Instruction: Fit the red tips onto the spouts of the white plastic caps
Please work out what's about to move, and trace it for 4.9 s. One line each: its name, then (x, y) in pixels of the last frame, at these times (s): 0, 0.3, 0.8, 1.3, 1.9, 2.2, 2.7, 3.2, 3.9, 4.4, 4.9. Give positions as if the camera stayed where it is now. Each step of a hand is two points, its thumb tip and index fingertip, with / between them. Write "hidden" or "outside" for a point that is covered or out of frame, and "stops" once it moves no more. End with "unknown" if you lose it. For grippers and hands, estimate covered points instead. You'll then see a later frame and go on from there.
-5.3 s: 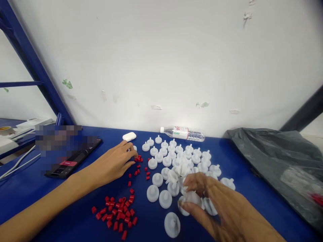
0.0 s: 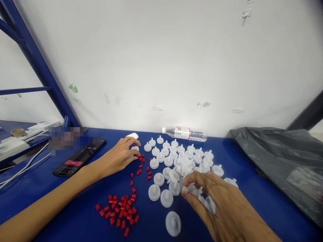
white plastic spout cap: (190, 192) (182, 190) (168, 196) (162, 194) (144, 162) hidden hidden hidden hidden (116, 156) (116, 156)
white plastic spout cap: (167, 198) (167, 198) (167, 198) (167, 198) (167, 198) (167, 198) (167, 198) (167, 198) (170, 194) (171, 191) (167, 194)
small red tip: hidden hidden (158, 181) (152, 194) (142, 167) hidden hidden hidden hidden (115, 150) (115, 150)
small red tip: hidden hidden hidden hidden hidden hidden hidden hidden hidden (157, 180) (153, 194)
left hand: (138, 157)/(140, 154) (142, 153)/(143, 152) (157, 182)/(159, 183) (150, 203)/(162, 173) (147, 170)/(154, 157) (131, 135)/(130, 135) unknown
right hand: (195, 187)/(190, 190) (175, 191)/(179, 176) (154, 197)/(163, 168) (151, 204)/(153, 183) (171, 184)/(163, 178) unknown

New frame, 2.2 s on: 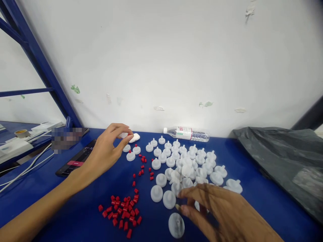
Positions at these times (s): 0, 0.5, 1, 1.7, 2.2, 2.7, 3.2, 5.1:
white plastic spout cap: (169, 199) (169, 199) (170, 199) (173, 195) (174, 192) (170, 195) (152, 201) (141, 156)
white plastic spout cap: (176, 225) (176, 225) (176, 225) (176, 225) (176, 225) (176, 225) hidden (172, 214)
small red tip: hidden hidden hidden hidden (160, 181) (156, 195) (149, 217) (140, 151)

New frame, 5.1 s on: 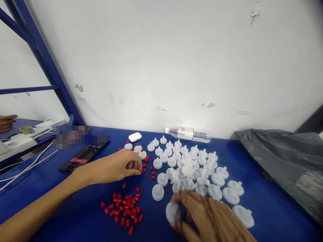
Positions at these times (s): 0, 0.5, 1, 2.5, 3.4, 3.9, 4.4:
white plastic spout cap: (173, 212) (168, 188) (164, 188) (131, 162) stops
white plastic spout cap: (158, 192) (158, 192) (158, 192) (158, 192) (163, 200) (167, 193) (169, 189)
small red tip: hidden (159, 180) hidden hidden hidden (131, 159) (131, 159)
left hand: (144, 171)/(140, 173) (161, 181)/(162, 180) (159, 191)/(161, 183) (136, 160)/(137, 155) (149, 180)/(153, 180) (154, 185)/(165, 185) (157, 187)/(167, 187)
right hand: (185, 211)/(175, 202) (177, 191)/(168, 180) (171, 191)/(162, 179) (168, 208)/(153, 202) (169, 207)/(165, 209) (173, 200)/(165, 193) (176, 194)/(165, 186)

